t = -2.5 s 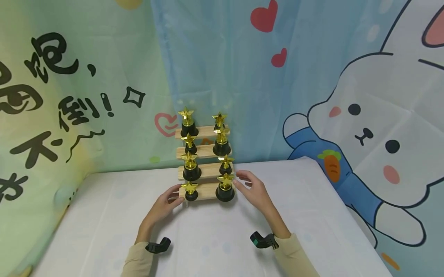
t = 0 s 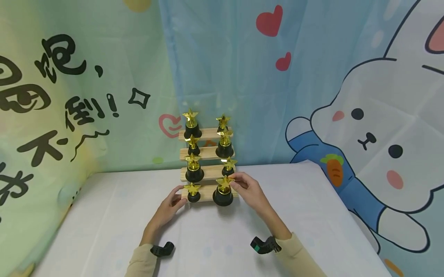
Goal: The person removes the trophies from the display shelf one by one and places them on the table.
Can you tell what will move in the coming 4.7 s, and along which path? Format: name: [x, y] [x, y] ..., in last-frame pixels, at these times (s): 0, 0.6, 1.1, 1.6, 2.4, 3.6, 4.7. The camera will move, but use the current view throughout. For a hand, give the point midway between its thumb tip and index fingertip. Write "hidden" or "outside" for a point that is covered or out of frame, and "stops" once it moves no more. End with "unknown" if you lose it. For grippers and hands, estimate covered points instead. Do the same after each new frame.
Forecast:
large gold star trophy: [223, 192] [207, 205] [194, 217] [189, 224] [186, 227] stops
right hand: [238, 178] [220, 190] [205, 202] [199, 209] [198, 213] [198, 211] [208, 182]

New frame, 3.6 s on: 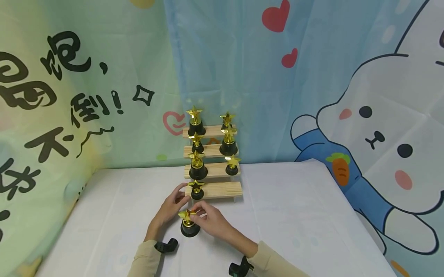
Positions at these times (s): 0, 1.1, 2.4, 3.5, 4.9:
small gold star trophy: [197, 190] [197, 190] [199, 193] [215, 219] [215, 226]
right hand: [201, 209] [211, 180] [213, 184] [227, 208] [227, 217]

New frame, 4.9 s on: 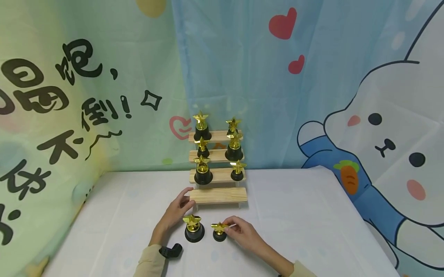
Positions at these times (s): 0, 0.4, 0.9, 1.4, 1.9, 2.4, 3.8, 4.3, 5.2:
small gold star trophy: [237, 171] [237, 171] [237, 171] [237, 171] [237, 171] [237, 171] [237, 171] [238, 171] [240, 194]
right hand: [232, 223] [232, 223] [233, 219] [238, 209] [252, 184] [255, 166] [249, 164] [250, 165] [254, 186]

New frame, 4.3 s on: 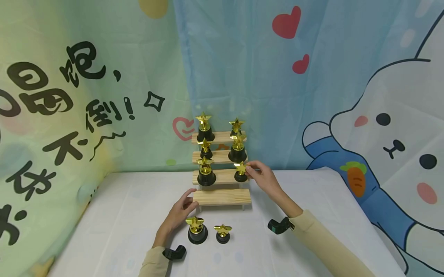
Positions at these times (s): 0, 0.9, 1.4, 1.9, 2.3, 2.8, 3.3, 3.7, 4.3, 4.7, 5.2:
small gold star trophy: [241, 172] [243, 196] [245, 213] [246, 220] [248, 226] [248, 231] [249, 233] stops
right hand: [253, 166] [257, 188] [258, 203] [260, 210] [260, 215] [260, 220] [261, 222] [262, 224] [263, 222] [264, 213] [258, 195]

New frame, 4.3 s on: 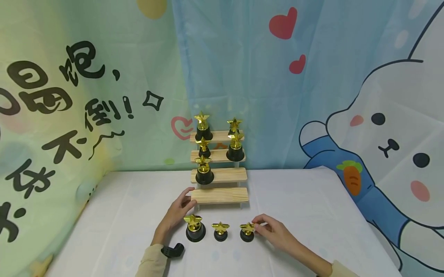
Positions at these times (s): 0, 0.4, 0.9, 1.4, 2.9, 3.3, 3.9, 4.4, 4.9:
large gold star trophy: [204, 171] [204, 171] [204, 171] [204, 171] [204, 171] [204, 171] [207, 176] [214, 185] [220, 195]
right hand: [261, 220] [261, 211] [256, 194] [244, 175] [214, 159] [214, 159] [219, 162] [228, 170] [234, 179]

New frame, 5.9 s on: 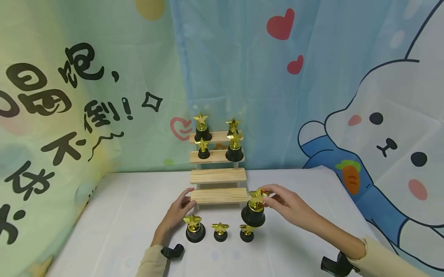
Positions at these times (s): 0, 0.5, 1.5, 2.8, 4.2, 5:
large gold star trophy: [255, 209] [275, 213] [274, 227] stops
right hand: [268, 193] [289, 197] [284, 212] [288, 207] [255, 136] [247, 135]

